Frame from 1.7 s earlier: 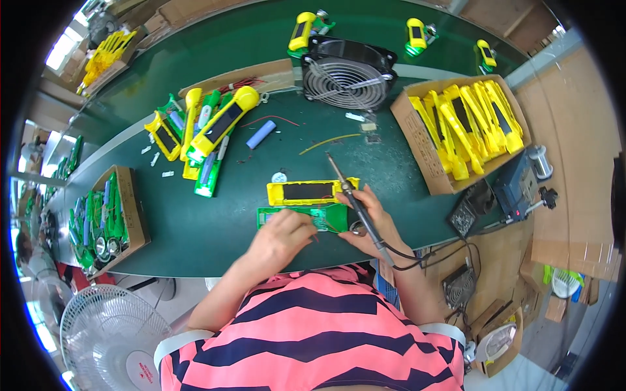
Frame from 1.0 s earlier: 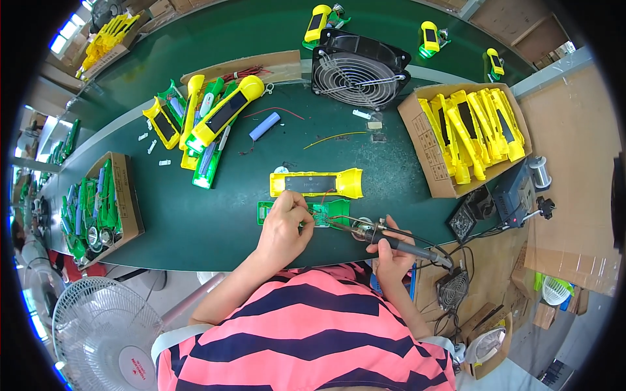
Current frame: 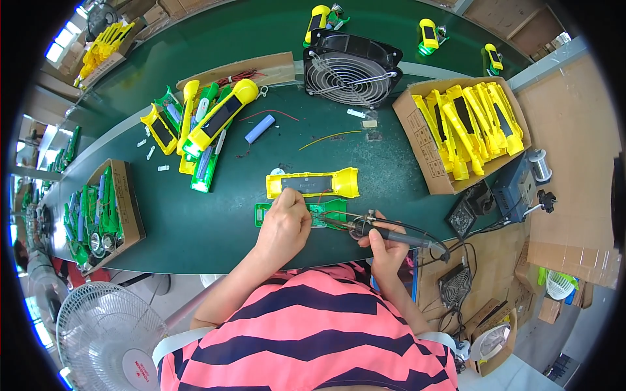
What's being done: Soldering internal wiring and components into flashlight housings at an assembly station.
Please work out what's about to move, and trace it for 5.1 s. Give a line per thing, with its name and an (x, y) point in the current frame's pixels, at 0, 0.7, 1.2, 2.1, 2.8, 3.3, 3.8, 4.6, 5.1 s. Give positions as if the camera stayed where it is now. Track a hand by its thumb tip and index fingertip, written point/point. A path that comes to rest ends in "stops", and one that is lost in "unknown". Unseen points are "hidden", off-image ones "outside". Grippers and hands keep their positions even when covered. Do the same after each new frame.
soldering iron: (385, 234) (395, 236) (390, 235) (387, 231) (394, 227) (413, 231) stops
small white plastic piece: (162, 168) (162, 168) (162, 168) (162, 168) (162, 168) hidden hidden (255, 219) (261, 219)
left hand: (304, 219)/(301, 219) (297, 222)/(297, 215) (292, 241)/(308, 229) (302, 232)/(309, 225) (305, 229)/(310, 224) (178, 166)/(176, 164) (196, 192)/(188, 192) (252, 213)/(251, 207) (259, 209)/(258, 208)
right hand: (370, 231)/(375, 220) (379, 235)/(386, 225) (376, 235)/(383, 223) (368, 231)/(372, 220) (380, 227)/(384, 217) (403, 230)/(407, 221) (399, 228)/(404, 218) (403, 229)/(407, 219) (405, 229)/(411, 216)

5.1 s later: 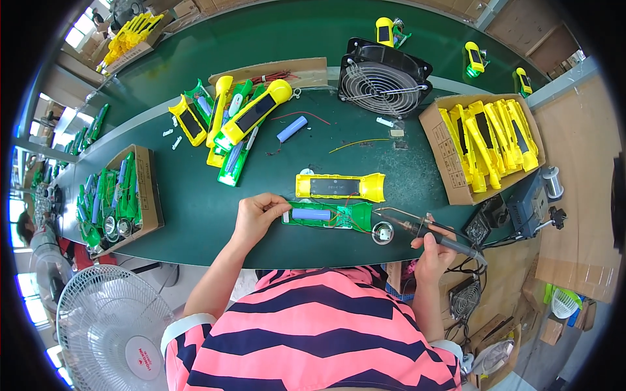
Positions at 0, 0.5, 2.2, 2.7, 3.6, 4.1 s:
soldering iron: (435, 237) (440, 238) (519, 199) (535, 214) (420, 220) (405, 214)
yellow flashlight shell with solar panel: (339, 187) (339, 187) (306, 23) (320, 26) stops
green flashlight shell with battery: (327, 215) (325, 216) (316, 27) (328, 31) stops
yellow flashlight shell with solar panel: hidden hidden hidden (496, 164) (383, 184) (370, 185)
green flashlight shell with battery: hidden hidden hidden hidden (198, 189) (317, 225)
left hand: (285, 208)/(283, 206) (283, 207)/(279, 184) (308, 40)/(292, 29) (131, 135)/(126, 138) (184, 176)/(161, 164) (312, 230)/(303, 216)
right hand: (425, 236)/(431, 224) (429, 236)/(435, 225) (499, 188)/(518, 173) (506, 194)/(520, 176) (411, 220)/(419, 206) (395, 218)/(406, 205)

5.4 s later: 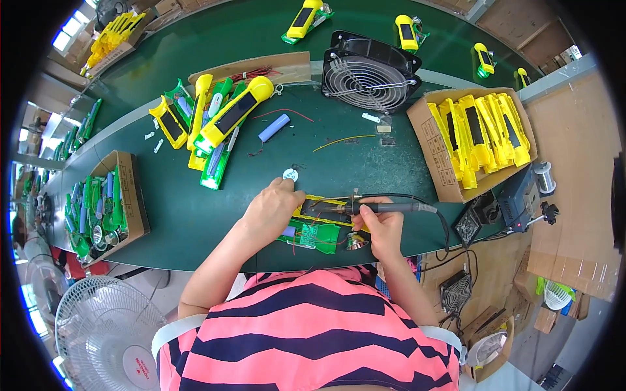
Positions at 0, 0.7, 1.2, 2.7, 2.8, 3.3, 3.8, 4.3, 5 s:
soldering iron: (374, 207) (389, 210) (375, 208) (388, 222) (389, 222) (388, 218) (372, 210) (400, 220) (386, 216)
yellow flashlight shell with solar panel: (325, 210) (330, 206) (328, 206) (334, 208) (335, 208) (336, 208) (315, 201) (304, 207) (306, 206)
left hand: (286, 205)/(293, 204) (286, 195)/(286, 189) (290, 197)/(297, 196) (288, 198)/(294, 194) (289, 197)/(295, 195) (310, 211)/(310, 207) (316, 224)/(320, 217) (308, 214)/(311, 212) (309, 210)/(311, 210)
right hand: (360, 207)/(360, 201) (378, 210)/(383, 200) (363, 207)/(364, 201) (367, 235)/(384, 213) (367, 235)/(384, 212) (369, 235)/(378, 211) (355, 225)/(359, 199) (379, 223)/(383, 210) (368, 219)/(370, 209)

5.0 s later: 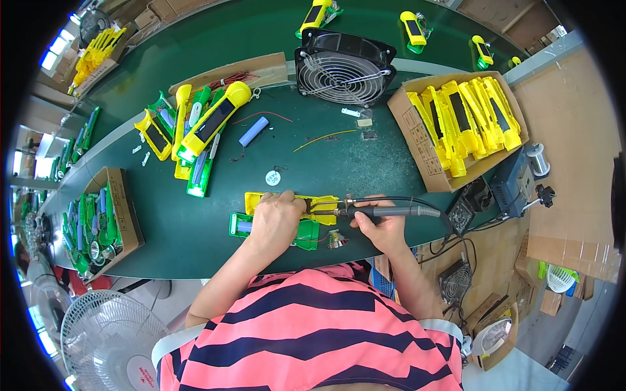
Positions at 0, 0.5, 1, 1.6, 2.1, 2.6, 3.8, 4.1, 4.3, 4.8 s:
soldering iron: (374, 211) (374, 210) (343, 224) (334, 225) (334, 217) (335, 219) (367, 242) (384, 242) (379, 237) (371, 232)
yellow flashlight shell with solar panel: (292, 206) (292, 207) (295, 204) (295, 201) (294, 196) (294, 198) (301, 190) stops
green flashlight shell with battery: (275, 230) (275, 230) (275, 230) (275, 230) (275, 230) (283, 228) (287, 223) stops
left hand: (296, 210)/(298, 210) (297, 210)/(298, 211) (296, 210)/(296, 210) (292, 216)/(297, 211) (297, 210)/(300, 205) (300, 213)/(302, 210) (296, 233)/(295, 228) (293, 230)/(292, 227) (290, 229)/(287, 227) (289, 228)/(287, 227)
right hand: (355, 216)/(357, 206) (356, 215)/(358, 205) (322, 248)/(335, 214) (314, 248)/(326, 209) (314, 247)/(330, 209) (314, 247)/(330, 207) (352, 244)/(354, 236) (370, 243)/(377, 230) (366, 236)/(371, 223) (357, 232)/(361, 218)

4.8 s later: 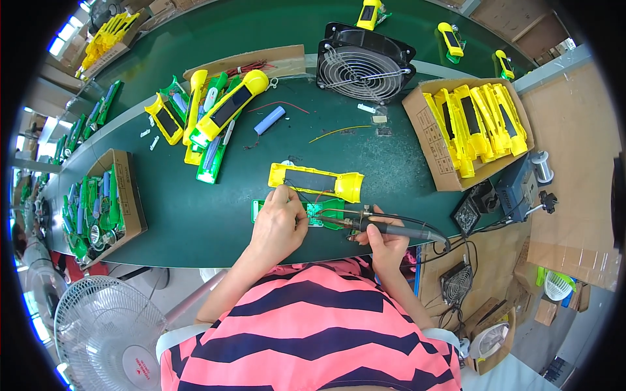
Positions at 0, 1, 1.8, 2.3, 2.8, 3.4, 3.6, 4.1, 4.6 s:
soldering iron: (381, 227) (396, 229) (390, 229) (387, 228) (385, 225) (385, 221) (394, 221) (422, 232) (501, 197)
left hand: (300, 219)/(298, 218) (298, 216)/(296, 216) (288, 235)/(300, 224) (300, 229)/(306, 223) (298, 230)/(306, 223) (301, 228)/(306, 223) (301, 227)/(306, 223) (269, 173)/(277, 160) (270, 176)/(272, 155)
right hand: (368, 227)/(372, 213) (382, 229)/(385, 218) (376, 228)/(380, 215) (372, 226)/(375, 213) (368, 224)/(371, 211) (370, 221)/(373, 213) (383, 221)/(385, 211) (402, 230)/(406, 217) (495, 184)/(502, 177)

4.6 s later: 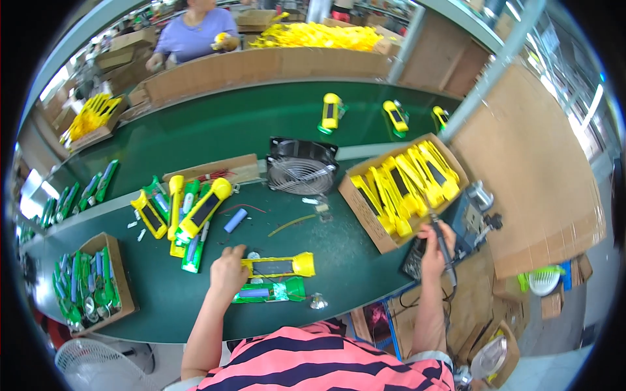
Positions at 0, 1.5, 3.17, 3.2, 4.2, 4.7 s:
soldering iron: (440, 239) (463, 198) (345, 274) (345, 275) (329, 293) (325, 280)
yellow flashlight shell with solar panel: (277, 266) (214, 129) stops
green flashlight shell with battery: (268, 291) (223, 134) stops
yellow flashlight shell with solar panel: hidden hidden (312, 258) (311, 258) (291, 286) (292, 288)
left hand: (242, 266)/(242, 248) (93, 223)/(90, 221) (288, 323)/(291, 318) (289, 321)/(292, 315) (255, 289)/(257, 286) (265, 289)/(265, 289)
right hand: (431, 232)/(436, 223) (443, 196)/(445, 190) (340, 277)/(343, 264) (340, 278)/(343, 264) (321, 297)/(324, 287) (316, 281)/(316, 278)

